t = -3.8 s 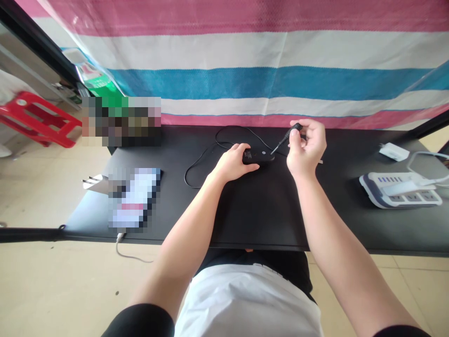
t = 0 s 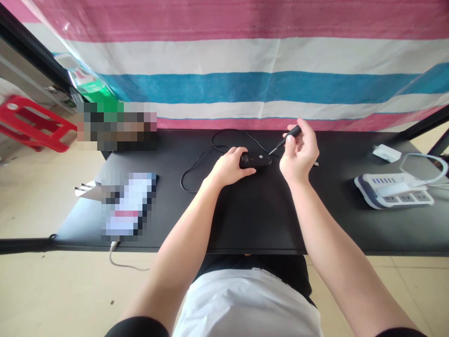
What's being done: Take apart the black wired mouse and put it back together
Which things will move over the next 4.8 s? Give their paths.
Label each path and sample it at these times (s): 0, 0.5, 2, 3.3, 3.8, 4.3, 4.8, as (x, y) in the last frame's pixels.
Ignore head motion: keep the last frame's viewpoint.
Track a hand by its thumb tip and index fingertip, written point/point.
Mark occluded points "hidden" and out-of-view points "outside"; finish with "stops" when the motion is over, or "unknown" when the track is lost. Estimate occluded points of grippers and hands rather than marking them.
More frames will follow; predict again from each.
black wired mouse (base with circuit board): (254, 160) (254, 160) (250, 158) (251, 158) (237, 139) (240, 141) (242, 143)
small black-handled screwdriver: (285, 139) (288, 140) (288, 161) stops
left hand: (253, 171)/(247, 152) (250, 170)/(245, 152) (248, 170)/(246, 151) (245, 169)/(245, 149) (240, 152)/(228, 137) (242, 154)/(231, 139) (243, 154)/(233, 139)
right hand: (291, 137)/(294, 118) (288, 140)/(292, 139) (266, 157)/(264, 161) (268, 154)/(267, 158) (263, 157)/(261, 159) (256, 160)/(255, 162) (257, 157)/(257, 159)

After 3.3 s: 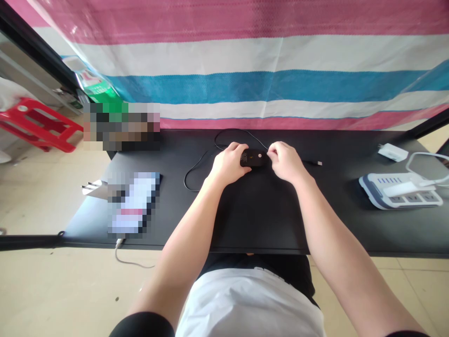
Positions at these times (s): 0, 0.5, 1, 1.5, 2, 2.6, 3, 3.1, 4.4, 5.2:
black wired mouse (base with circuit board): (253, 157) (240, 139) (243, 140) (245, 142) (247, 144) (258, 154) (256, 162) (257, 163) (255, 170) (256, 170)
left hand: (248, 169)/(248, 148) (242, 151)/(231, 136) (244, 153)/(234, 138) (246, 153)/(236, 138) (249, 149)/(242, 146) (249, 160)/(254, 135) (234, 157)/(244, 151) (236, 155)/(242, 151) (250, 182)/(250, 164) (250, 183)/(250, 167)
right hand: (271, 153)/(270, 157) (266, 156)/(263, 158) (259, 159)/(257, 161) (260, 156)/(260, 158) (277, 139)/(273, 141) (265, 145)/(263, 146) (265, 171)/(263, 151) (266, 175)/(259, 153) (259, 181)/(253, 160) (255, 180)/(249, 162)

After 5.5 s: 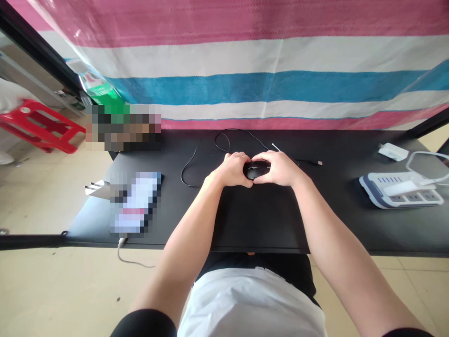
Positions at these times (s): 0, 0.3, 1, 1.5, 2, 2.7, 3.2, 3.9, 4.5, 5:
black mouse top shell: hidden hidden hidden hidden hidden (262, 164) (262, 156) (257, 145) (254, 146) (254, 147)
left hand: (251, 184)/(251, 168) (252, 186)/(250, 171) (253, 184)/(255, 164) (253, 184)/(259, 155) (253, 186)/(260, 158) (253, 184)/(256, 155) (255, 158)/(257, 150) (244, 146)/(242, 149) (239, 145)/(235, 147) (238, 146)/(234, 149)
right hand: (255, 181)/(250, 163) (257, 182)/(249, 165) (257, 179)/(252, 164) (258, 181)/(255, 166) (259, 182)/(255, 169) (261, 175)/(261, 161) (261, 160)/(260, 152) (269, 141)/(266, 140) (260, 150)/(260, 143) (260, 153)/(259, 142)

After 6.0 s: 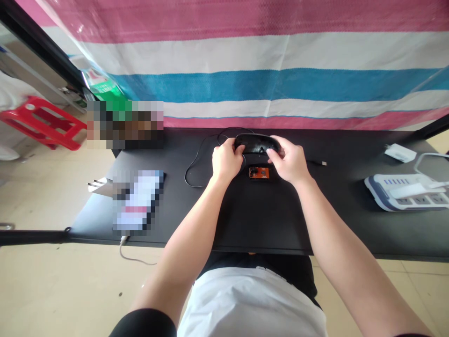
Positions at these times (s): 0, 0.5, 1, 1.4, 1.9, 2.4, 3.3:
black mouse top shell: (258, 144) (258, 144) (259, 143) (259, 143) (257, 137) (236, 136) (237, 133)
left hand: (240, 147)/(238, 146) (241, 147)/(238, 145) (243, 146)/(241, 146) (241, 146)/(239, 143) (237, 139)/(242, 144) (227, 142)/(228, 142) (234, 145)/(220, 131)
right hand: (264, 149)/(265, 139) (265, 149)/(266, 138) (267, 147)/(268, 137) (267, 146)/(267, 137) (273, 141)/(274, 132) (273, 145)/(273, 141) (258, 163)/(260, 153)

